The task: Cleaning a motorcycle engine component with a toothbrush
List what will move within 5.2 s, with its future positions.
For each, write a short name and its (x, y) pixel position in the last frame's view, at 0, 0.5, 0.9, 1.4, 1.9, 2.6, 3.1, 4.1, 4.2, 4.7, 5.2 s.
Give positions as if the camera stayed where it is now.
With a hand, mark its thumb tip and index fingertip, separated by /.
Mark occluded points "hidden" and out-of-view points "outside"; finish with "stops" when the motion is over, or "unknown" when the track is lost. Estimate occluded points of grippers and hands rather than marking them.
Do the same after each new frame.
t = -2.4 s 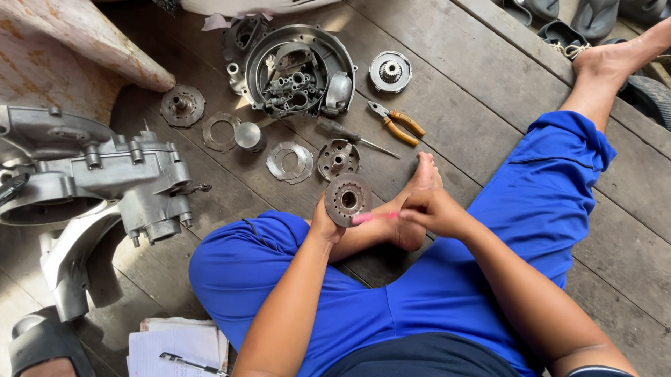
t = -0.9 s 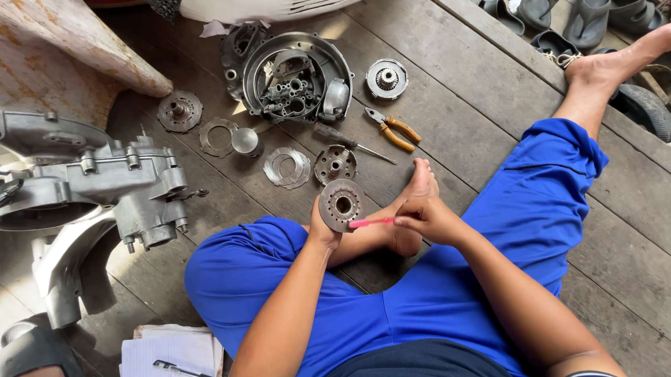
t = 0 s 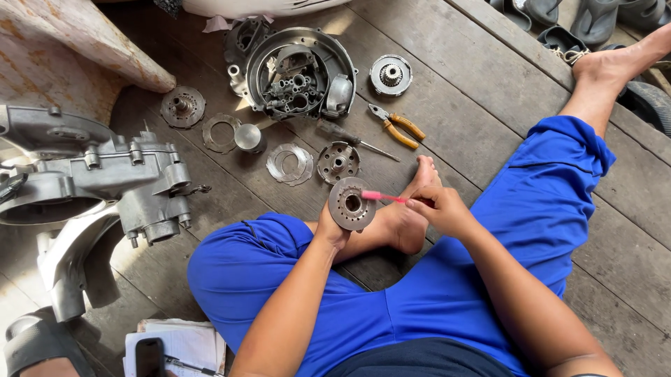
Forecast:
round metal clutch hub: (352, 203) (353, 204) (354, 204) (353, 206) (352, 205) (334, 220) (341, 223) (346, 221) (342, 219) (333, 212) (333, 212)
pink toothbrush: (396, 199) (392, 217) (392, 220) (393, 211) (392, 198) (376, 220) (384, 222) (368, 205) (376, 207) (380, 226) (362, 230)
left hand: (340, 187)/(355, 200) (344, 187)/(355, 198) (344, 188)/(352, 199) (341, 189)/(349, 193) (344, 188)/(351, 194) (329, 204)/(338, 209) (324, 214)/(332, 219) (337, 204)/(338, 219) (335, 204)/(337, 217) (318, 210)/(330, 211) (318, 209)/(323, 211)
right hand: (406, 210)/(405, 209) (405, 212)/(404, 209) (405, 215)/(404, 212) (403, 215)/(403, 212) (403, 210)/(403, 206) (392, 222)/(393, 220) (399, 229)/(403, 226) (383, 218)/(385, 214) (390, 214)/(393, 213) (393, 230)/(396, 229) (379, 235)/(382, 235)

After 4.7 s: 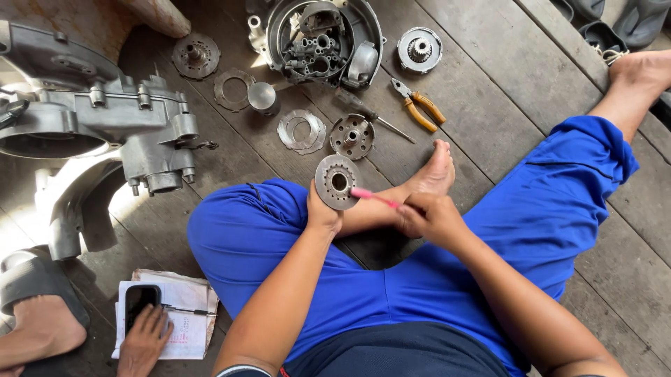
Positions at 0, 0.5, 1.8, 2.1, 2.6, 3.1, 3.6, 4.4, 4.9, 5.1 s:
round metal clutch hub: (339, 182) (339, 182) (348, 185) (355, 189) (342, 185) (341, 182) (352, 187) (349, 185) (349, 188) (332, 184)
pink toothbrush: (386, 201) (368, 204) (383, 186) (373, 188) (385, 195) (376, 209) (366, 202) (367, 203) (379, 185) (374, 215)
left hand: (324, 179)/(336, 180) (324, 177)/(329, 179) (329, 176)/(338, 180) (340, 176)/(349, 182) (338, 173)/(347, 178) (329, 172)/(335, 177) (333, 175)/(343, 180) (335, 173)/(346, 181) (334, 176)/(342, 181) (321, 176)/(328, 178)
right hand: (399, 207)/(402, 207) (385, 210)/(388, 211) (390, 200)/(394, 206) (386, 201)/(392, 207) (397, 205)/(404, 208) (391, 218)/(397, 221) (382, 210)/(388, 211) (380, 212)/(388, 214) (385, 201)/(392, 204) (386, 223)/(393, 224)

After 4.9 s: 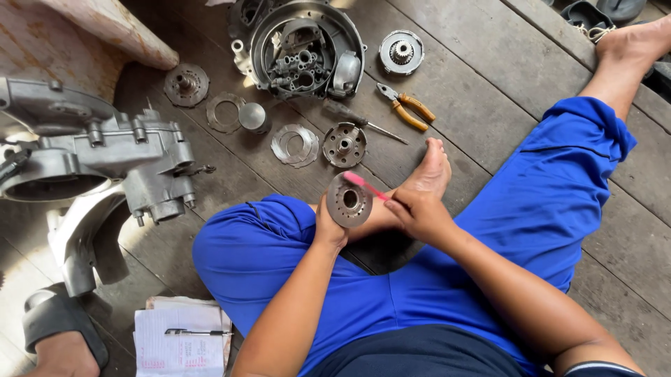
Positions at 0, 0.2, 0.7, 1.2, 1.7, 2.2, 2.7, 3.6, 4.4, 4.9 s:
round metal clutch hub: (349, 199) (333, 196) (345, 198) (345, 198) (331, 199) (344, 199) (345, 204) (350, 203) (367, 213) (371, 212)
pink toothbrush: (377, 194) (376, 224) (366, 215) (373, 196) (375, 217) (362, 223) (368, 202) (380, 196) (392, 179) (394, 185)
left hand: (333, 189)/(341, 193) (321, 190)/(328, 191) (324, 193)/(331, 193) (329, 190)/(337, 192) (320, 191)/(328, 191) (319, 189)/(330, 189) (320, 194)/(333, 202) (329, 195)/(342, 200) (344, 201)/(359, 204) (348, 199)/(364, 200)
right hand: (385, 209)/(393, 212) (388, 231)/(396, 232) (378, 225)/(387, 229) (382, 213)/(392, 219) (385, 227)/(395, 232) (374, 233)/(384, 240) (374, 217)/(385, 225) (385, 212)/(386, 213) (383, 209)/(393, 217) (375, 246)/(391, 177)

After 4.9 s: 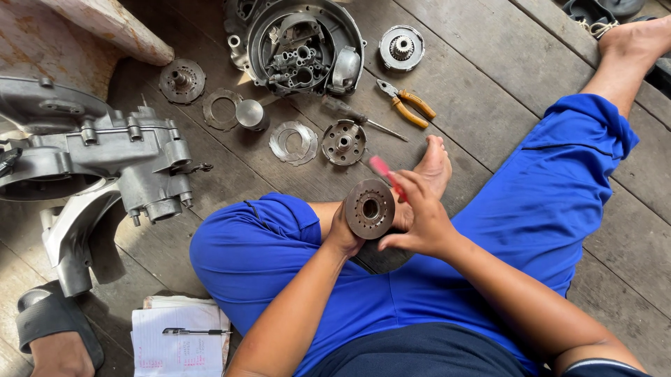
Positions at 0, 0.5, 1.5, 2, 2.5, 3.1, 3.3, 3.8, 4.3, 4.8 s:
round metal clutch hub: (370, 209) (375, 212) (375, 212) (381, 208) (382, 209) (384, 210) (378, 209) (352, 200) (353, 204) (355, 206)
pink toothbrush: (394, 183) (379, 182) (373, 183) (383, 177) (383, 177) (391, 177) (388, 177) (385, 189) (365, 212) (363, 215)
left hand: (347, 197)/(364, 198) (354, 195)/(372, 194) (362, 195)/(385, 190) (374, 203)/(394, 189) (365, 205)/(389, 193) (367, 201)/(391, 192) (378, 205)/(390, 191) (329, 190)/(351, 193) (332, 188)/(350, 193) (336, 188)/(354, 192)
right hand: (376, 246)/(391, 176) (370, 243)/(391, 178) (366, 242)/(385, 183) (370, 241)/(397, 186) (368, 242)/(396, 187) (372, 245)/(404, 193) (377, 237)/(402, 183) (402, 208)/(394, 196) (390, 217)/(381, 209) (388, 218)/(381, 210)

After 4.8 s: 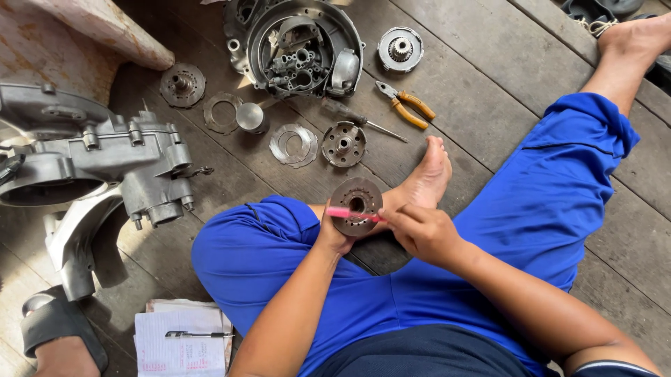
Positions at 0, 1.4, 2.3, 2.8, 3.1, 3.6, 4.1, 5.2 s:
round metal clutch hub: (356, 206) (351, 203) (349, 199) (343, 196) (338, 195) (336, 193) (333, 187) (330, 187)
pink toothbrush: (364, 216) (362, 222) (364, 221) (382, 212) (388, 194) (385, 207) (376, 216) (371, 215)
left hand: (337, 189)/(355, 192) (344, 181)/(357, 185) (331, 188)/(342, 192) (324, 187)/(337, 187) (316, 185)/(337, 185) (312, 183)/(335, 186) (317, 188)/(326, 186) (320, 188)/(322, 189)
right hand: (390, 219)/(382, 211) (392, 221)/(389, 215) (390, 222)/(389, 217) (400, 219)/(396, 213) (403, 215)/(402, 210) (400, 217)/(398, 210) (390, 223)/(392, 219) (386, 226)/(384, 219)

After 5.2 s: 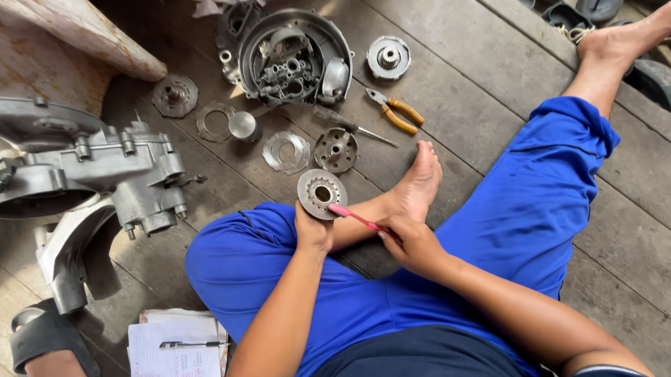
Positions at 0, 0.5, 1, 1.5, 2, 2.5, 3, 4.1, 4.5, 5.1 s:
round metal clutch hub: (322, 194) (337, 202) (317, 202) (338, 206) (323, 196) (324, 184) (338, 191) (343, 196) (344, 200) (320, 193)
pink toothbrush: (363, 220) (361, 201) (367, 220) (351, 213) (365, 189) (369, 213) (353, 194) (348, 214) (355, 201) (363, 219)
left hand: (313, 195)/(314, 196) (315, 199)/(324, 194) (312, 198)/(315, 195) (335, 206)/(318, 197) (313, 196)/(311, 194) (315, 190)/(317, 186) (317, 194)/(322, 188) (317, 186)/(326, 184) (295, 199)/(304, 197) (279, 209)/(288, 207)
right hand: (378, 231)/(376, 224) (373, 218)/(372, 210) (380, 229)/(382, 222) (372, 224)/(370, 216) (378, 209)/(377, 201) (380, 224)/(380, 218) (369, 211)/(364, 201) (367, 224)/(364, 215) (374, 214)/(375, 206) (378, 225)/(378, 218)

